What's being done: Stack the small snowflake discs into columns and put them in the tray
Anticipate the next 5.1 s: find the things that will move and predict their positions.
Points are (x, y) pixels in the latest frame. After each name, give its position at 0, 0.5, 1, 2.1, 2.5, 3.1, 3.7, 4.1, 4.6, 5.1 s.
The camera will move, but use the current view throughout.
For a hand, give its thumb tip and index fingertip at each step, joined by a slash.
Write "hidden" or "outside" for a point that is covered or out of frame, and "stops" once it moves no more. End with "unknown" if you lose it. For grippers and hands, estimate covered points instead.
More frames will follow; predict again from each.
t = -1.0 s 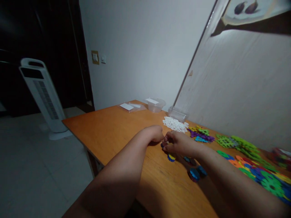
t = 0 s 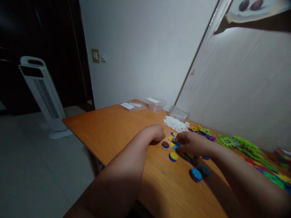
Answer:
light blue snowflake disc: (179, 145) (178, 145) (169, 142) (166, 144) stops
yellow snowflake disc: hidden hidden hidden hidden hidden hidden hidden (177, 141) (177, 137) (177, 151)
left hand: (162, 137)/(160, 137) (162, 137)/(161, 138) (159, 144)/(158, 143) (160, 148)/(159, 144) (159, 147)/(160, 144) (160, 141)/(160, 141) (160, 140)/(160, 140) (168, 140)/(167, 139) (176, 138)/(172, 138) (176, 134)/(172, 135)
right hand: (181, 149)/(177, 144) (178, 150)/(177, 148) (170, 145)/(170, 144) (173, 148)/(170, 150) (173, 146)/(171, 149) (174, 149)/(173, 145) (176, 150)/(176, 145) (177, 142)/(183, 143) (178, 139)/(180, 138) (179, 154)/(181, 154)

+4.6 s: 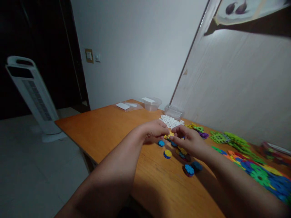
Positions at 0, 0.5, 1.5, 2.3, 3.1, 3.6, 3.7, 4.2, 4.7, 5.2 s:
yellow snowflake disc: (171, 134) (171, 148) (167, 152) (167, 152) hidden hidden hidden hidden hidden hidden
dark blue snowflake disc: hidden hidden (188, 148) (184, 150) (168, 152) (168, 152) (168, 152) (168, 152) hidden hidden
yellow snowflake disc: hidden hidden hidden hidden (181, 149) (181, 149) (181, 149) (169, 151) stops
left hand: (170, 136)/(166, 136) (170, 132)/(166, 133) (162, 130)/(160, 131) stops
right hand: (171, 136)/(173, 136) (173, 151)/(175, 151) (193, 149)/(191, 149) (183, 149)/(184, 147) (187, 148)/(187, 150) (185, 153)/(186, 152) (185, 152)/(185, 152) (170, 156)/(170, 155) (191, 155)/(193, 155) (188, 151)/(189, 150)

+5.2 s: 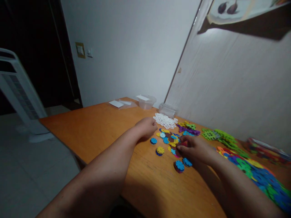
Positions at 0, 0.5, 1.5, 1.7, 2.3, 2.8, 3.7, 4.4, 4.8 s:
brown snowflake disc: hidden hidden hidden (178, 148) (167, 132) (159, 138) (152, 140) stops
brown snowflake disc: hidden hidden hidden hidden hidden hidden hidden (168, 139) (156, 138)
left hand: (154, 129)/(153, 131) (154, 129)/(153, 131) (154, 129)/(153, 131) (154, 129)/(153, 131) (168, 132)/(164, 135) (161, 126)/(158, 128) (158, 125)/(155, 126) stops
right hand: (180, 148)/(181, 147) (178, 147)/(181, 145) (179, 147)/(179, 149) (179, 146)/(181, 150) (168, 131)/(171, 135) (160, 139)/(160, 138) (154, 143)/(156, 141) (169, 142)/(170, 140) (157, 142)/(157, 141)

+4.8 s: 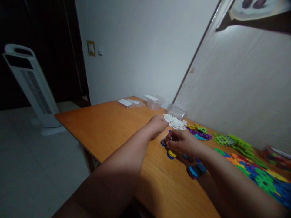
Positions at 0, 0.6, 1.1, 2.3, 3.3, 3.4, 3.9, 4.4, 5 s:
yellow snowflake disc: hidden (179, 143) (172, 139) (165, 141) stops
yellow snowflake disc: hidden hidden hidden (177, 142) (172, 152) (172, 152) (172, 152) hidden hidden
light blue snowflake disc: hidden hidden hidden hidden (183, 140) (183, 140) (183, 139) (172, 151) (173, 152)
right hand: (168, 144)/(168, 143) (181, 145)/(181, 143) (172, 143)/(175, 142) (178, 145)/(179, 143) (187, 148)/(188, 146) (189, 145)/(188, 142) (183, 141)/(184, 141) (175, 154)/(174, 152) (185, 148)/(186, 147)

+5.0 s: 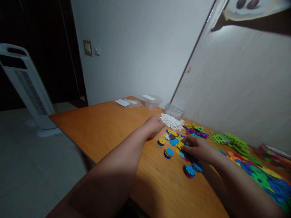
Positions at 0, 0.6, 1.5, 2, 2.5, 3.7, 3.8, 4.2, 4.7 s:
yellow snowflake disc: (181, 145) (180, 146) (191, 168) stops
dark blue snowflake disc: hidden hidden hidden hidden hidden hidden hidden (204, 157) (201, 163)
right hand: (182, 147)/(183, 146) (182, 148)/(181, 146) (193, 174)/(189, 166) (195, 180)/(189, 173) (205, 166)/(202, 164) (201, 163)/(192, 154) (202, 163)/(194, 155) (208, 158)/(211, 162) (204, 163)/(209, 168)

